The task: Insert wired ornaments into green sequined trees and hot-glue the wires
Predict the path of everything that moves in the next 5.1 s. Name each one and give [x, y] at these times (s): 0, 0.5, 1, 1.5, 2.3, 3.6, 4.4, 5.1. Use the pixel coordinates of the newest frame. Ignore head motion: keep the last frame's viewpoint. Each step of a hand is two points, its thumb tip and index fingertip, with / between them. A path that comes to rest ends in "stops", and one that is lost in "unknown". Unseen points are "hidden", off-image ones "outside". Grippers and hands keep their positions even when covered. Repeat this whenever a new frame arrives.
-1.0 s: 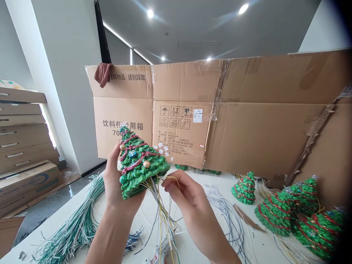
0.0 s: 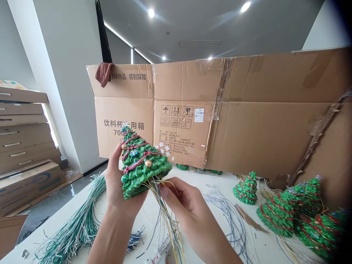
right hand: [159, 183]/[159, 198] [161, 183]/[169, 201] [161, 185]/[166, 201] [158, 190]/[163, 198] [160, 186]/[168, 199] [162, 182]/[172, 199] [157, 200]/[165, 198] [160, 194]/[164, 200]

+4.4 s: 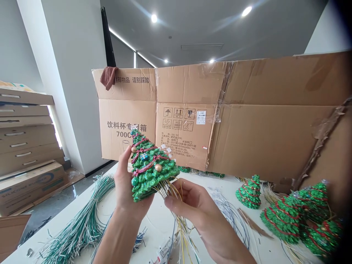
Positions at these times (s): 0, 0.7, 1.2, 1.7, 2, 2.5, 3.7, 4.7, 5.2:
green decorated Christmas tree: [150, 167] [150, 167] [151, 168] [151, 168] [150, 168] [148, 167] [159, 171] [158, 171] [155, 173]
yellow and white wire light: [181, 192] [182, 192] [182, 192] [180, 192] [180, 193] [186, 188] [252, 170] [239, 172] [240, 164]
left hand: [136, 145]/[144, 147] [137, 146]/[144, 148] [136, 145]/[144, 148] [136, 144]/[145, 148] [136, 145]/[145, 148] [136, 144]/[144, 147] [152, 149]/[152, 155] [151, 147]/[154, 150] [144, 146]/[159, 148]
right hand: [161, 202]/[168, 199] [164, 196]/[167, 202] [164, 192]/[169, 202] [164, 192]/[171, 206] [160, 203]/[165, 203] [167, 196]/[173, 197] [258, 160]/[240, 168] [250, 164]/[230, 171] [246, 164]/[239, 163]

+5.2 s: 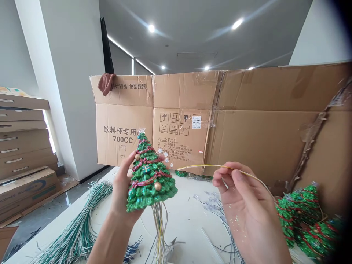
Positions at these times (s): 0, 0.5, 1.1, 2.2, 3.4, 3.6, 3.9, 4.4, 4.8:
green decorated Christmas tree: [150, 178] [149, 194] [149, 192] [151, 198] [151, 203] [152, 204] stops
yellow and white wire light: [228, 168] [228, 170] [229, 173] [227, 172] [231, 172] [231, 173] stops
left hand: [139, 151]/[153, 153] [143, 155]/[167, 168] [142, 155]/[168, 169] [146, 156]/[167, 172] [150, 158]/[173, 176] [148, 158]/[170, 176] [150, 158]/[172, 177] [149, 158]/[173, 179] [149, 159]/[174, 180]
right hand: [233, 169]/[227, 168] [230, 168]/[224, 169] [229, 170]/[220, 173] [231, 168]/[223, 171] [241, 164]/[226, 169] [243, 165]/[228, 171] [241, 166]/[227, 171] [224, 172]/[229, 179] [224, 171]/[226, 175]

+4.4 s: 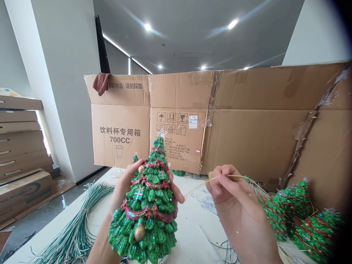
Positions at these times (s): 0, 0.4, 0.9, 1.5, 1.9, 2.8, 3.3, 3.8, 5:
green decorated Christmas tree: [149, 208] [149, 207] [149, 207] [146, 209] [149, 206] [146, 194] [144, 194] [145, 197] [147, 189]
yellow and white wire light: [224, 176] [225, 175] [228, 175] [229, 175] [229, 176] [228, 180] [226, 180] [223, 173] [217, 178]
left hand: [145, 160]/[170, 180] [146, 160]/[171, 181] [146, 160]/[170, 177] [143, 160]/[169, 181] [147, 160]/[170, 180] [143, 158]/[165, 172] [139, 157]/[163, 171] [141, 158]/[164, 172] [138, 157]/[157, 154]
right hand: [219, 172]/[225, 179] [219, 171]/[222, 175] [224, 170]/[225, 177] [225, 171]/[227, 180] [225, 171]/[226, 179] [223, 174]/[224, 183] [219, 173]/[221, 183] [221, 170]/[218, 174] [184, 194]/[200, 180]

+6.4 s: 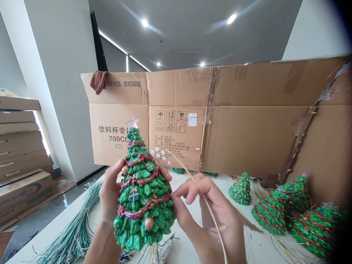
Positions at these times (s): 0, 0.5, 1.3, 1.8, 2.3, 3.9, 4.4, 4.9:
green decorated Christmas tree: hidden hidden [145, 191] [148, 184] [150, 186] hidden hidden [147, 187]
yellow and white wire light: [202, 195] [198, 194] [215, 189] [209, 192] [211, 193] [214, 198] [209, 198] [217, 192]
right hand: [177, 194]/[190, 210] [178, 191]/[184, 205] [195, 182]/[199, 191] [183, 187]/[192, 201] [183, 189]/[194, 203] [184, 190]/[195, 202] [183, 185]/[197, 202] [194, 180]/[199, 193]

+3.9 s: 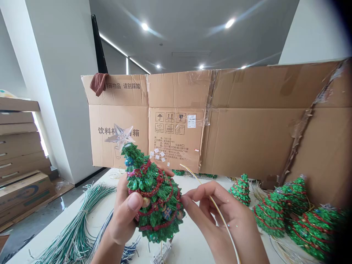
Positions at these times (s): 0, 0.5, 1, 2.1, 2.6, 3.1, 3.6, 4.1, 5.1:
green decorated Christmas tree: hidden hidden [146, 189] [132, 171] [133, 172] [135, 173] [134, 172] [136, 172] [132, 172]
yellow and white wire light: [212, 199] [207, 199] [215, 193] [255, 188] [211, 197] [200, 201] [225, 193] [214, 195] [226, 195]
right hand: [182, 191]/[194, 203] [181, 186]/[196, 203] [192, 181]/[197, 194] [235, 171]/[231, 173] [181, 187]/[190, 186] [169, 189]/[188, 205] [202, 172]/[213, 187] [185, 177]/[196, 187] [195, 173]/[212, 193]

